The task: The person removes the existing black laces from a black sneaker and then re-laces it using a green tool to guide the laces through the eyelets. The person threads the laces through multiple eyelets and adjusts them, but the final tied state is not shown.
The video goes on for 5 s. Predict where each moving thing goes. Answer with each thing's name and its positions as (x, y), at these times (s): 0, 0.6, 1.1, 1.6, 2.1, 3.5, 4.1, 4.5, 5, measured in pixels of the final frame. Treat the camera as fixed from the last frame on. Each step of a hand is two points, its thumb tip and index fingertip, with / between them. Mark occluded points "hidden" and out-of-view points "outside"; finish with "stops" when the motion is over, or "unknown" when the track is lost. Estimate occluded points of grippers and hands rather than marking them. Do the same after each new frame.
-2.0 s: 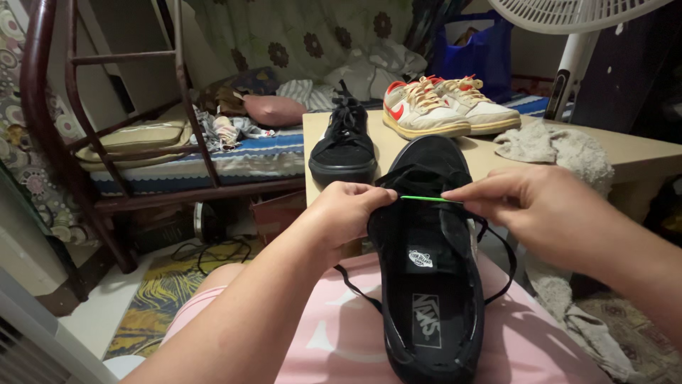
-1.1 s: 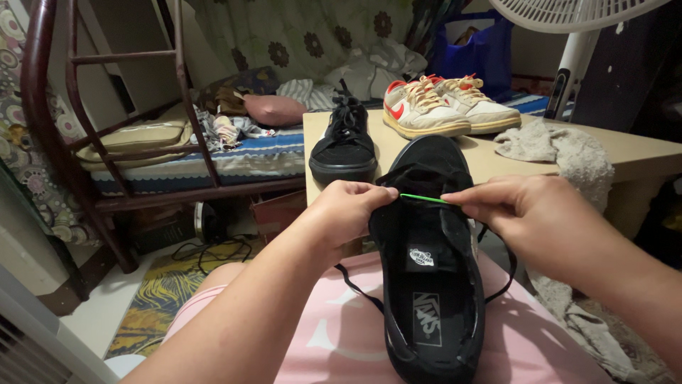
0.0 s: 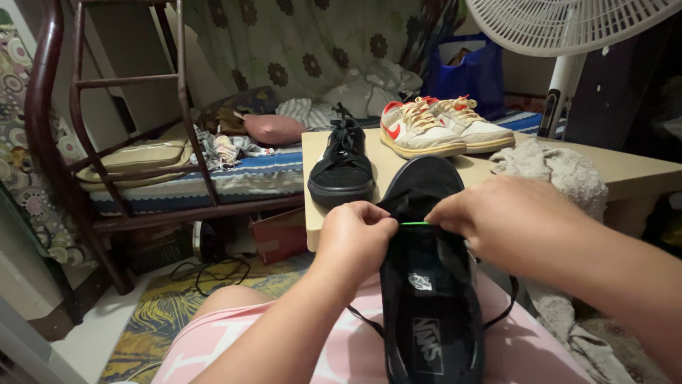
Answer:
thin green lacing tool: (418, 223) (404, 189) (399, 191) (411, 192) (419, 223) hidden (427, 211) (419, 210) (419, 207)
black shoelace: (365, 320) (365, 318) (366, 319) (362, 317) (364, 316) (375, 330) (371, 320) stops
right hand: (469, 233)/(447, 226) (403, 227)/(415, 217) (404, 217)/(414, 215) (432, 206)/(416, 208) (471, 241)/(434, 224) (441, 236)/(417, 225) (458, 204)/(426, 210) (434, 216)/(431, 206) (433, 206)/(424, 206)

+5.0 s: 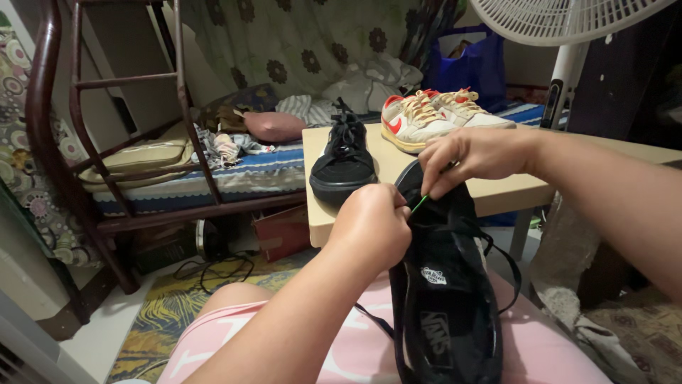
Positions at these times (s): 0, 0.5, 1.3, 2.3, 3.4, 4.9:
thin green lacing tool: (422, 202) (423, 205) (418, 199) (416, 217) (416, 223) (421, 213)
right hand: (436, 200)/(427, 200) (439, 200)/(432, 204) (420, 190)/(426, 198) (440, 229)/(420, 212) (435, 229)/(423, 217) (434, 222)/(428, 216)

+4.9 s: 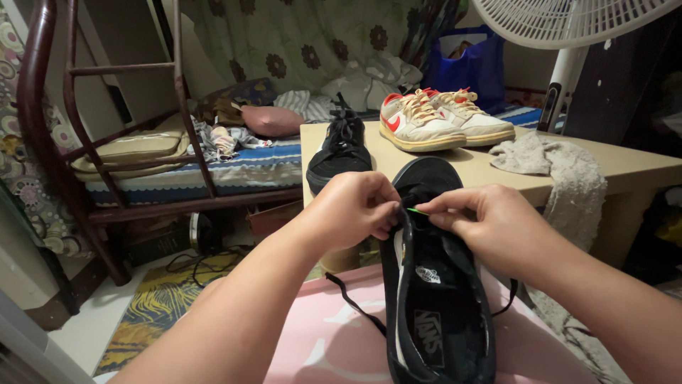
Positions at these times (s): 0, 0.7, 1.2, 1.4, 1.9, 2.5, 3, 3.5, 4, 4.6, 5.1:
thin green lacing tool: (416, 210) (419, 209) (419, 211) (417, 209) (418, 209) (418, 209) (420, 210) (412, 211) (422, 206) (402, 215) (543, 240)
left hand: (392, 206)/(396, 207) (397, 206)/(401, 206) (399, 213)/(397, 208) (403, 211)/(397, 206) (399, 207)/(403, 206) (400, 209)/(392, 204) (397, 210)/(402, 207) (397, 199)/(402, 206) (384, 211)/(392, 214) (386, 216)/(390, 213) (393, 221)/(395, 221)
right hand: (428, 220)/(422, 213) (434, 218)/(424, 211) (432, 220)/(424, 212) (431, 220)/(424, 211) (435, 218)/(425, 209) (434, 219)/(424, 206) (434, 218)/(425, 209) (430, 222)/(420, 208) (440, 217)/(421, 208) (421, 225)/(408, 211) (425, 230)/(411, 219)

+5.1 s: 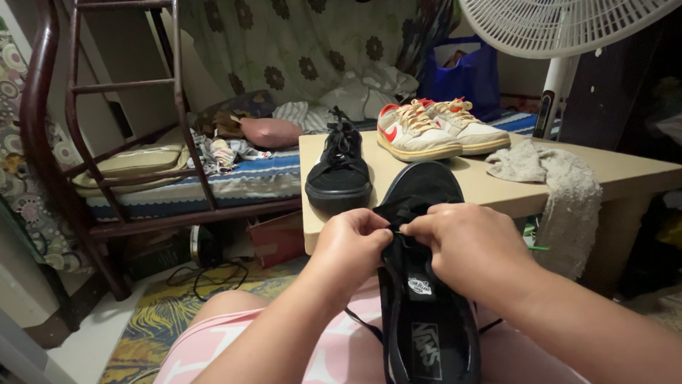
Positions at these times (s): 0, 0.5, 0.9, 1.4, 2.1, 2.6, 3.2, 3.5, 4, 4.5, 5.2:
thin green lacing tool: (538, 249) (401, 228) (534, 236) (409, 221) (410, 223) (419, 208) (423, 207) (425, 205) (424, 203) (426, 204) (426, 193)
left hand: (390, 233)/(392, 232) (389, 224)/(394, 230) (387, 231)/(391, 230) (385, 219)/(392, 215) (391, 221)/(390, 220) (393, 220)/(388, 221) (401, 221)/(405, 220) (406, 228)/(404, 219) (397, 218)/(394, 220) (404, 223)/(406, 221) (398, 223)/(397, 216)
right hand: (422, 241)/(407, 230) (422, 235)/(414, 233) (421, 235)/(411, 231) (426, 232)/(416, 230) (423, 232)/(421, 230) (436, 223)/(421, 218) (440, 218)/(426, 213) (441, 217)/(428, 211) (435, 216)/(425, 214) (419, 224)/(418, 228) (419, 219)/(421, 221)

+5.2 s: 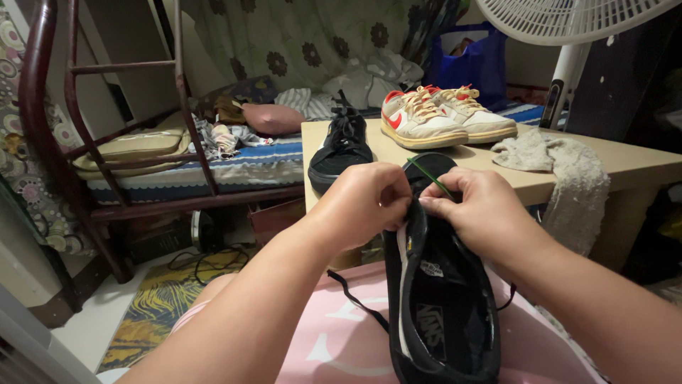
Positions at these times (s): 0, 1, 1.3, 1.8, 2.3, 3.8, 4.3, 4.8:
black Vans sneaker: (436, 268) (436, 267) (436, 267) (438, 269) (419, 263) (428, 268) stops
thin green lacing tool: (432, 179) (428, 179) (430, 177) (431, 181) (430, 185) (544, 232) (538, 231) (532, 231)
left hand: (403, 208)/(402, 202) (402, 202)/(404, 203) (407, 207)/(400, 202) (419, 208)/(397, 215) (373, 207)/(383, 211) (397, 210)/(391, 220) stops
right hand: (424, 205)/(426, 207) (419, 203)/(425, 201) (419, 201)/(422, 203) (420, 203)/(420, 207) (447, 192)/(434, 191) (425, 215)/(411, 207) (423, 217)/(411, 210) (418, 217)/(407, 213)

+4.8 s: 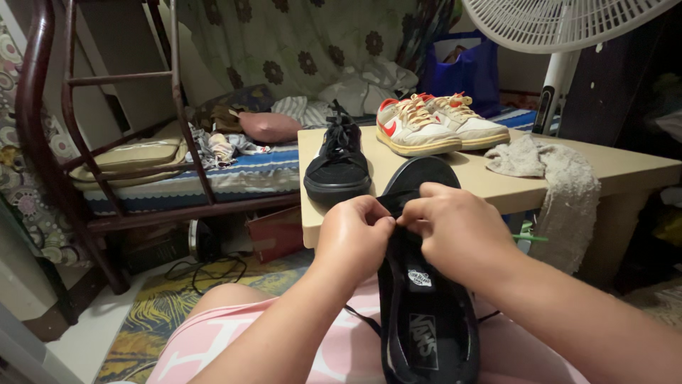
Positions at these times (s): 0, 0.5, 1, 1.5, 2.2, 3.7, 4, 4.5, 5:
thin green lacing tool: (529, 238) (400, 213) (528, 248) (525, 238) (410, 203) (405, 214) (400, 218) (540, 245) hidden
left hand: (390, 220)/(386, 224) (392, 218)/(390, 224) (391, 217)/(391, 222) (389, 221)/(386, 223) (388, 214)/(392, 218) (388, 214)/(392, 218) (389, 214)/(393, 218) (392, 219)/(393, 222) (393, 217)/(397, 215)
right hand: (415, 224)/(404, 221) (419, 220)/(412, 211) (418, 224)/(407, 220) (417, 227)/(405, 224) (423, 213)/(417, 211) (423, 223)/(413, 219) (420, 226)/(410, 218) (424, 228)/(413, 222) (423, 221)/(415, 218)

